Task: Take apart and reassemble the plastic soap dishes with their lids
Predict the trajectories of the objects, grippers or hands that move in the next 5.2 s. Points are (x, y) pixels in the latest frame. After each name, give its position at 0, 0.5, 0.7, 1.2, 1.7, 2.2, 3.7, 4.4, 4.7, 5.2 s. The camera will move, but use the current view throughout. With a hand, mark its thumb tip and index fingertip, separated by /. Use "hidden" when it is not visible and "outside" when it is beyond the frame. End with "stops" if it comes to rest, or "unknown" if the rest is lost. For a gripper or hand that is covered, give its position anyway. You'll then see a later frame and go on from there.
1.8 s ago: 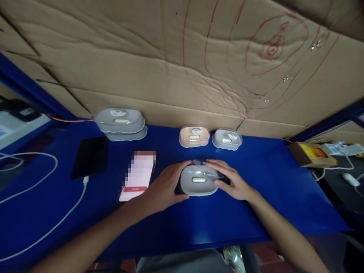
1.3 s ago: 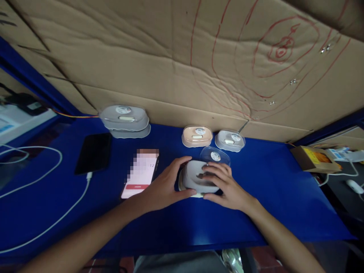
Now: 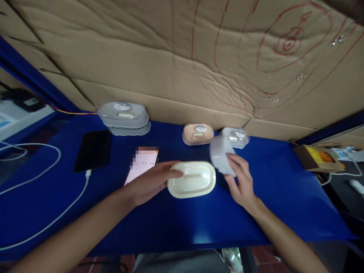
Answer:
gray slotted soap dish tray: (222, 155) (198, 175) (197, 175) (191, 169) (193, 175) (193, 174) (266, 146) (227, 138) stops
clear lid with sticker: (220, 155) (220, 155) (220, 155) (221, 151) (195, 169) (196, 173) (267, 144) (228, 135) stops
cream soap dish base: (192, 179) (195, 176) (195, 175) (192, 168) (194, 174) (193, 173) (266, 147) (227, 139) stops
peach slotted soap dish tray: (198, 134) (198, 134) (198, 134) (198, 134) (198, 134) (198, 134) (196, 149) (200, 181) (195, 192) (202, 174)
clear lid with sticker: (198, 132) (198, 132) (198, 132) (198, 132) (198, 132) (198, 132) (197, 146) (202, 172) (213, 157) (218, 155)
cream soap dish base: (198, 135) (198, 135) (198, 135) (198, 135) (198, 135) (198, 135) (196, 150) (200, 181) (195, 190) (194, 191)
left hand: (187, 173)/(192, 168) (185, 161)/(198, 166) (186, 166)/(199, 168) (183, 158)/(190, 157) (182, 159)/(194, 163) (184, 159)/(198, 165) (191, 161)/(194, 147) (190, 198)/(199, 164) (182, 207)/(198, 169) (195, 201)/(195, 159)
right hand: (224, 176)/(222, 159) (207, 189)/(194, 181) (206, 188)/(193, 182) (214, 172)/(214, 154) (212, 183)/(204, 174) (209, 192)/(199, 188) (273, 153)/(264, 145) (211, 192)/(206, 169) (220, 170)/(216, 154) (206, 195)/(203, 176)

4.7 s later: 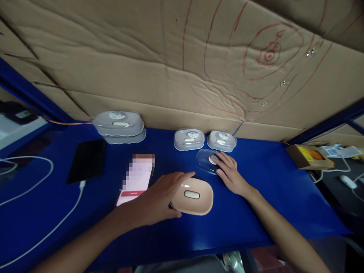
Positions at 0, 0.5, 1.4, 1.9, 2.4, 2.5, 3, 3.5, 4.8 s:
peach slotted soap dish tray: (192, 196) (199, 179) (196, 205) (198, 183) (193, 179) (193, 177) (192, 179) (190, 178) (218, 170)
clear lid with sticker: (209, 161) (213, 158) (213, 158) (213, 158) (213, 158) (213, 158) (213, 158) (207, 162) (218, 167)
cream soap dish base: (192, 195) (191, 196) (183, 165) (191, 182) (189, 182) (189, 182) (193, 177) (191, 177) (218, 169)
left hand: (180, 213)/(194, 173) (193, 206)/(191, 164) (180, 182)/(173, 156) (193, 196)/(189, 162) (178, 165)/(193, 165) (177, 166)/(191, 165) (185, 172)/(193, 167) (182, 165)/(193, 165) (191, 173)/(190, 163)
right hand: (216, 173)/(212, 158) (204, 199)/(199, 181) (205, 224)/(201, 205) (201, 200)/(199, 183) (204, 194)/(196, 184) (206, 193)/(198, 184) (204, 194)/(193, 185) (216, 175)/(211, 162) (226, 181)/(220, 166)

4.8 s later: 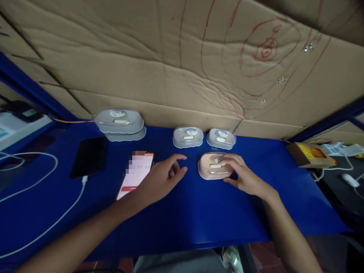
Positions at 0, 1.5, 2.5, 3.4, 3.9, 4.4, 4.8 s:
peach slotted soap dish tray: (216, 167) (217, 140) stops
clear lid with sticker: (216, 164) (218, 137) stops
cream soap dish base: (216, 166) (217, 140) stops
gray slotted soap dish tray: (188, 137) (192, 192) (205, 179) (189, 181) (181, 169) (187, 180) (189, 180)
clear lid with sticker: (189, 134) (203, 158) (205, 154) (205, 154) (209, 162) (191, 178) (193, 178)
cream soap dish base: (188, 137) (192, 190) (170, 160) (189, 179) (181, 169) (189, 179) (191, 179)
left hand: (189, 169)/(188, 160) (182, 209)/(189, 170) (169, 160)/(166, 147) (185, 178)/(191, 171) (169, 156)/(176, 157) (177, 162)/(191, 169) (177, 163)/(192, 169)
right hand: (224, 178)/(218, 163) (211, 174)/(206, 161) (208, 204)/(207, 185) (200, 195)/(191, 180) (209, 174)/(211, 157) (200, 196)/(198, 171) (198, 203)/(197, 176)

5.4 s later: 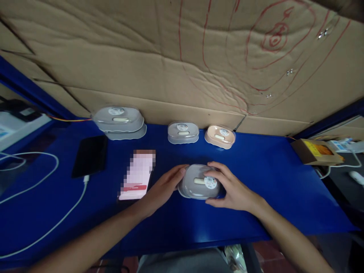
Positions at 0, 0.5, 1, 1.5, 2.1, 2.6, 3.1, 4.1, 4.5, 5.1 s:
gray slotted soap dish tray: (183, 133) (187, 135) (202, 183) (195, 191) (196, 175) (201, 180) (195, 181) (189, 176) (192, 182) (193, 183)
clear lid with sticker: (183, 130) (187, 131) (202, 180) (209, 165) (216, 155) (216, 155) (216, 155) (192, 174) (193, 181) (193, 181)
cream soap dish base: (183, 133) (187, 134) (202, 183) (195, 189) (188, 197) (178, 195) (194, 181) (189, 175) (192, 180) (193, 181)
gray slotted soap dish tray: (198, 182) (257, 154) (226, 142) stops
clear lid with sticker: (201, 181) (258, 151) (227, 139) stops
cream soap dish base: (199, 181) (256, 154) (226, 142) stops
left hand: (185, 169)/(190, 167) (185, 143)/(186, 128) (192, 193)/(202, 170) (187, 211)/(193, 164) (192, 203)/(188, 159) (185, 194)/(185, 169) (181, 167)/(196, 168) (177, 162)/(189, 162) (189, 188)/(189, 162) (188, 186)/(189, 162)
right hand: (209, 202)/(204, 176) (260, 161)/(259, 149) (230, 156)/(233, 138) (212, 178)/(209, 160) (203, 194)/(201, 179) (209, 200)/(206, 179) (208, 193)/(194, 188) (202, 195)/(197, 177) (203, 199)/(199, 183) (202, 203)/(199, 182)

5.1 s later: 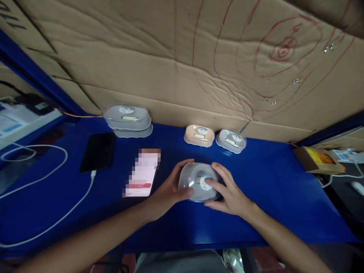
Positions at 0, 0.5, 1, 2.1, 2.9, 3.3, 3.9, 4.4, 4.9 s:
gray slotted soap dish tray: (198, 183) (200, 176) (198, 176) (249, 167) (237, 143) (230, 140) stops
clear lid with sticker: (200, 181) (201, 175) (199, 174) (250, 164) (238, 139) (231, 138) stops
cream soap dish base: (199, 181) (200, 176) (200, 176) (248, 167) (237, 143) (230, 141) stops
peach slotted soap dish tray: (199, 136) (199, 136) (199, 136) (194, 155) (200, 172) (197, 179) (199, 177) (205, 173) (206, 168)
clear lid with sticker: (200, 133) (200, 133) (200, 133) (195, 152) (201, 169) (209, 166) (219, 156) stops
cream soap dish base: (199, 136) (199, 136) (199, 136) (194, 155) (200, 172) (198, 178) (197, 191) (194, 186) (178, 179)
left hand: (194, 186)/(194, 163) (186, 166)/(193, 158) (187, 169)/(190, 157) (185, 167)/(190, 150) (188, 180)/(196, 167) (189, 190)/(193, 156) (197, 192)/(193, 156) (194, 199)/(192, 154) (174, 196)/(183, 153)
right hand: (205, 204)/(203, 182) (208, 198)/(209, 172) (206, 197)/(208, 172) (260, 174)/(261, 152) (241, 153)/(243, 139) (210, 181)/(208, 161) (202, 199)/(198, 178) (206, 192)/(205, 176) (210, 186)/(206, 170)

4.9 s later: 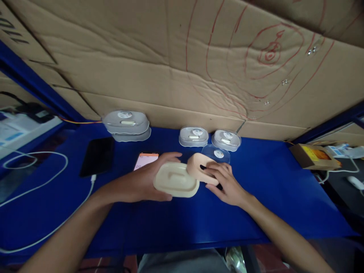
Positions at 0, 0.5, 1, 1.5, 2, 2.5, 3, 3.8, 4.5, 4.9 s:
peach slotted soap dish tray: (203, 168) (211, 167) (199, 173) (196, 175) (186, 168) (192, 178) (192, 178) (192, 178) (205, 179) (259, 159)
clear lid with sticker: (216, 155) (216, 155) (216, 155) (216, 155) (215, 156) (195, 177) (196, 177) (195, 177) (206, 176) (260, 157)
cream soap dish base: (176, 180) (183, 170) (186, 178) (191, 177) (186, 167) (192, 176) (193, 176) (193, 175) (204, 178) (259, 161)
left hand: (173, 196)/(180, 155) (186, 189)/(180, 150) (196, 193)/(188, 159) (196, 190)/(188, 156) (176, 160)/(182, 158) (180, 162)/(193, 163) (181, 163)/(194, 164) (182, 163)/(194, 164) (193, 174)/(193, 160) (193, 150)/(193, 134)
right hand: (208, 186)/(204, 170) (218, 185)/(216, 168) (205, 190)/(199, 174) (207, 188)/(195, 179) (217, 166)/(219, 149) (205, 194)/(200, 175) (207, 193)/(202, 175) (207, 192)/(201, 176) (214, 192)/(211, 166) (262, 170)/(260, 153)

